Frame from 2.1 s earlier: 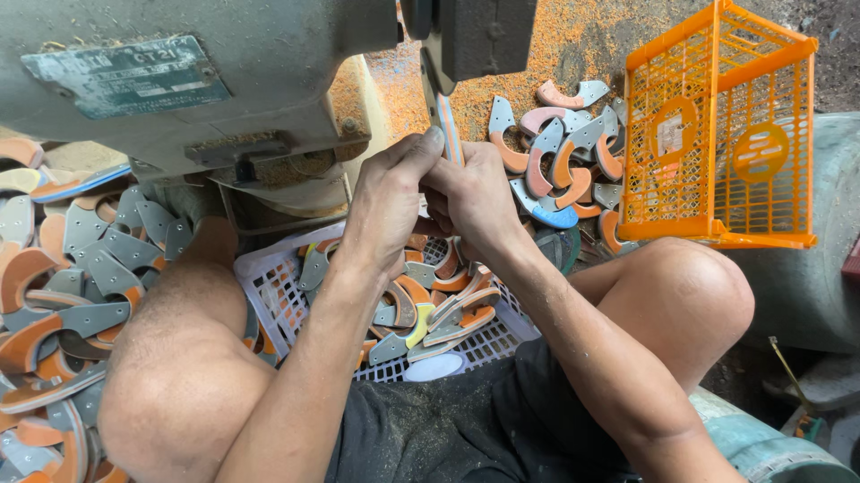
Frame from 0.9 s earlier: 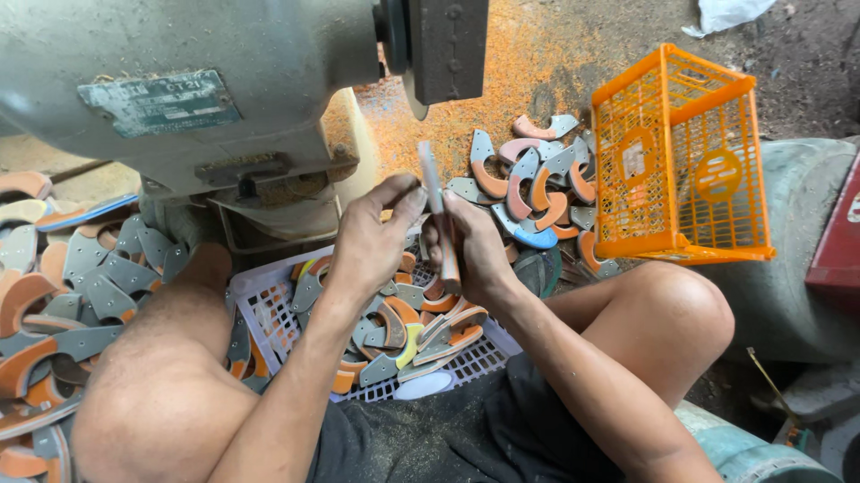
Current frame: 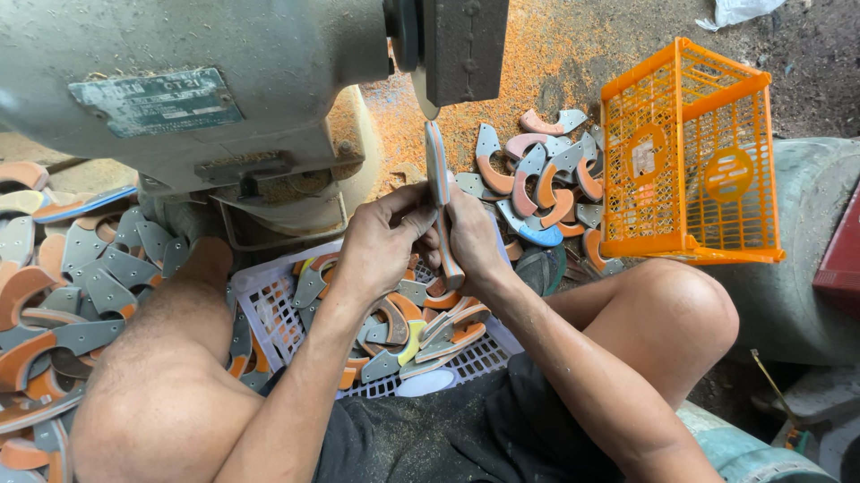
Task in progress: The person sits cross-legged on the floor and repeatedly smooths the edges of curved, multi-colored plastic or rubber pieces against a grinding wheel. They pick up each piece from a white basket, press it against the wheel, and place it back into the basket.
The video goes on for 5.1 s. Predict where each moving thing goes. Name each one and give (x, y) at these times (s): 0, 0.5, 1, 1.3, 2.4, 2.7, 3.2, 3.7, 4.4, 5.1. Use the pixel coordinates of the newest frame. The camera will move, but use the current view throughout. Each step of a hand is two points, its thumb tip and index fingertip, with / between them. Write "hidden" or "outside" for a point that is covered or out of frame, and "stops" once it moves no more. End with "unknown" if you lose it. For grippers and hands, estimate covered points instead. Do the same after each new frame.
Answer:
curved orange layered piece with gray plate: (442, 203) (439, 199) (438, 191) (438, 188) (438, 176) (439, 170) (442, 164) (440, 160) (444, 206) (445, 201)
left hand: (435, 204)/(447, 194) (434, 200)/(443, 190) (433, 195)/(442, 191) (433, 192)/(441, 194) (428, 180)/(436, 188) (428, 170)/(438, 180) (425, 162)/(436, 171) (425, 155)/(435, 167) (436, 213)/(443, 203) (437, 213)/(447, 200)
right hand: (454, 174)/(433, 222) (448, 169)/(432, 217) (448, 167)/(431, 207) (445, 168)/(431, 204) (439, 153)/(429, 183) (438, 146)/(425, 176) (441, 132)/(427, 169) (442, 125)/(427, 161) (448, 178)/(431, 213) (453, 181)/(433, 212)

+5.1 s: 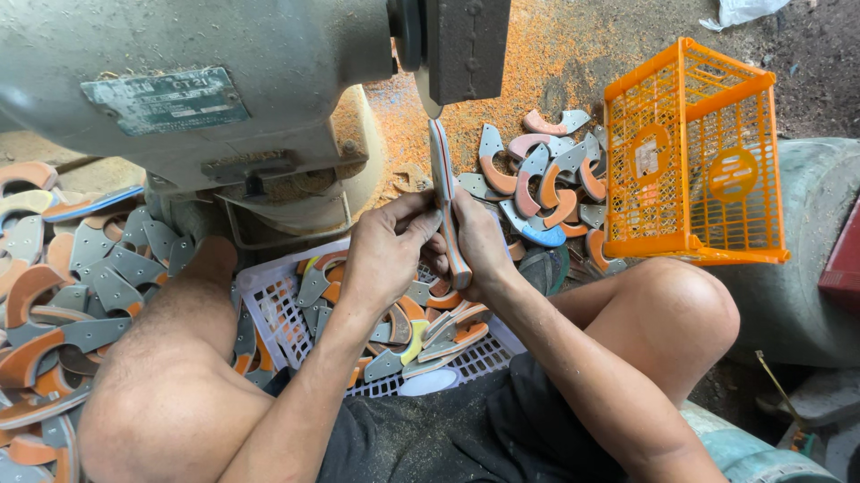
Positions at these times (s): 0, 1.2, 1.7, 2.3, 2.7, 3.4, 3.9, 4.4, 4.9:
curved orange layered piece with gray plate: (446, 201) (442, 179) (442, 167) (441, 155) (439, 154) (444, 147) (443, 145) (445, 145) (429, 181)
left hand: (438, 213)/(449, 200) (435, 189)/(445, 180) (431, 174)/(443, 173) (429, 163)/(441, 169) (425, 157)/(437, 156) (427, 145)/(441, 151) (428, 138)/(438, 139) (427, 140)/(442, 140) (444, 196)/(421, 170)
right hand: (455, 181)/(434, 212) (452, 157)/(434, 197) (447, 142)/(434, 186) (445, 133)/(428, 171) (443, 128)/(428, 163) (445, 117)/(427, 153) (440, 119)/(435, 153) (442, 115)/(437, 155) (420, 225)/(430, 191)

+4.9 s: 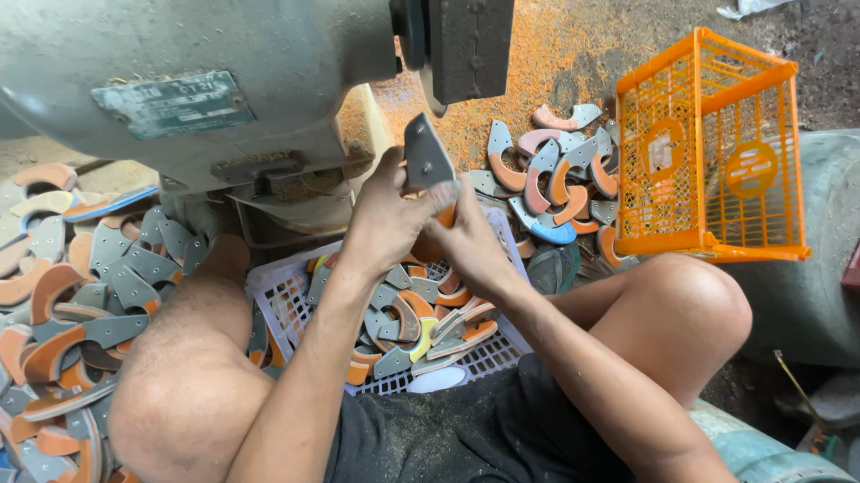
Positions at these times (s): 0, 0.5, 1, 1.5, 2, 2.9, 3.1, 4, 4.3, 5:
curved orange layered piece with gray plate: (431, 177) (447, 197) (450, 181) (443, 160) (436, 132) (429, 158) (420, 199) hidden hidden hidden
curved orange layered piece with gray plate: (320, 280) (320, 280) (320, 280) (320, 280) (320, 280) (320, 280) (320, 280) (320, 280) (317, 267) (389, 272)
left hand: (446, 191)/(423, 166) (454, 222)/(458, 197) (467, 222)/(463, 217) (458, 196)/(447, 205) (441, 151)/(446, 174) (448, 176)/(416, 183) (447, 207)/(423, 166) (53, 366)/(3, 355) (161, 305)/(114, 302) (331, 286)/(325, 286)
right hand: (422, 220)/(432, 187) (431, 238)/(434, 257) (438, 226)/(431, 236) (431, 199)/(433, 223) (421, 164)/(418, 188) (424, 201)/(424, 216) (413, 268)/(411, 267) (378, 304)/(375, 283) (351, 279)/(323, 257) (417, 285)/(412, 276)

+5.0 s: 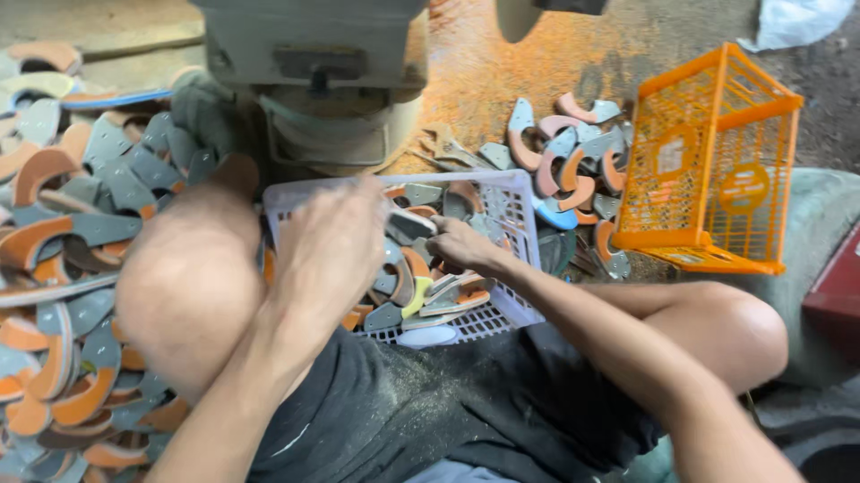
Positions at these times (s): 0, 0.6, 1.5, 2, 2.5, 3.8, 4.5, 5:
curved orange layered piece with gray plate: (413, 223) (525, 154) (540, 104) (542, 100) (543, 95) (543, 78) (546, 68) (547, 65)
left hand: (378, 206)/(369, 207) (467, 94)/(473, 120) (506, 142)/(514, 177) (507, 138)/(514, 177) (507, 135)/(512, 177) (508, 113)/(514, 156) (512, 99)/(519, 137) (509, 92)/(517, 126)
right hand: (428, 248)/(423, 240) (479, 189)/(488, 223) (491, 155)/(494, 188) (492, 155)/(487, 184) (493, 148)/(491, 182) (495, 129)/(496, 161) (497, 117)/(499, 149) (496, 111)/(494, 141)

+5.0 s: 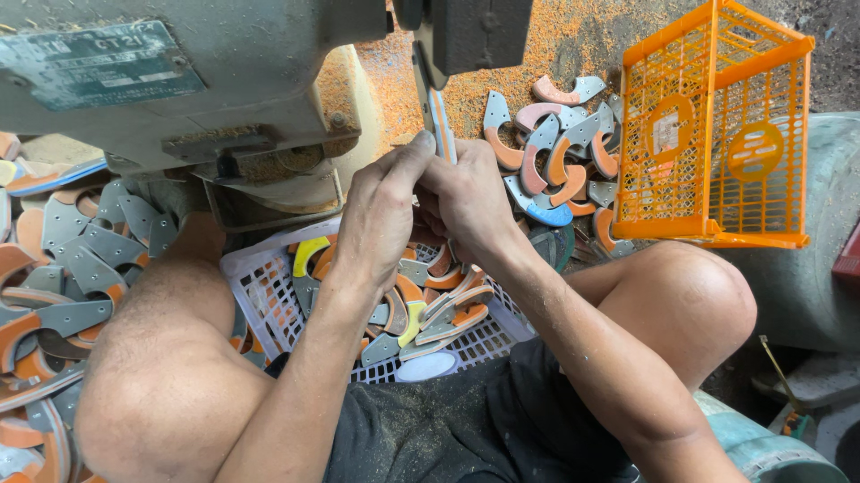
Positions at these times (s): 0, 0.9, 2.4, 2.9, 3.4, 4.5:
curved orange layered piece with gray plate: (439, 121) (438, 118) (441, 182) (440, 176) (441, 168) (443, 155)
left hand: (419, 137)/(447, 164) (416, 129)/(444, 162) (430, 191)/(442, 177) (434, 184)/(446, 174) (433, 181)/(445, 175) (434, 164)/(443, 178)
right hand: (417, 153)/(422, 188) (415, 144)/(418, 175) (450, 159)/(429, 201) (450, 154)/(432, 195) (447, 152)/(429, 190) (445, 136)/(429, 172)

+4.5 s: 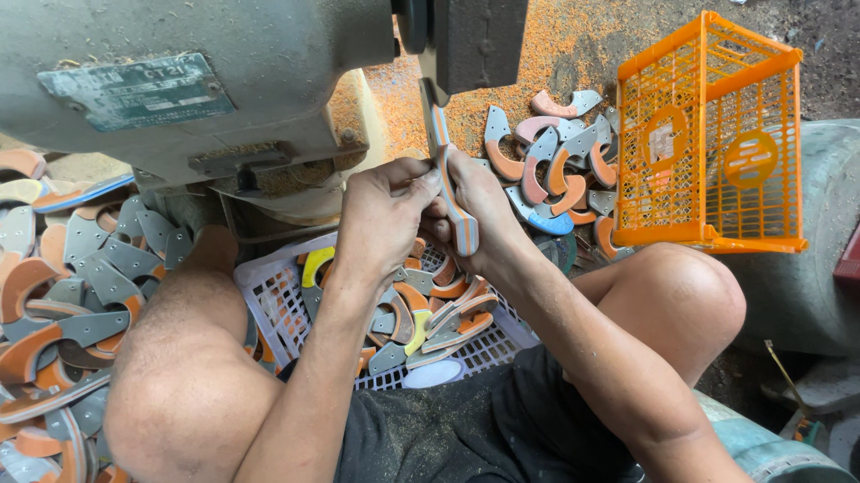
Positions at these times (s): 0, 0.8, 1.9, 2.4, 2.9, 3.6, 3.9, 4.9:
curved orange layered piece with gray plate: (445, 166) (450, 154) (448, 141) (447, 138) (447, 197) (449, 198) (447, 187) (443, 160)
left hand: (437, 174)/(446, 188) (438, 165)/(447, 175) (432, 152)/(442, 162) (431, 147)/(444, 157) (436, 209)/(444, 202) (440, 212)/(448, 209) (437, 199)/(447, 193) (432, 168)/(443, 172)
right hand: (447, 148)/(432, 182) (445, 131)/(439, 174) (444, 118)/(437, 161) (443, 116)/(430, 152) (451, 175)/(437, 221) (459, 173)/(438, 220) (456, 166)/(436, 207) (450, 132)/(433, 182)

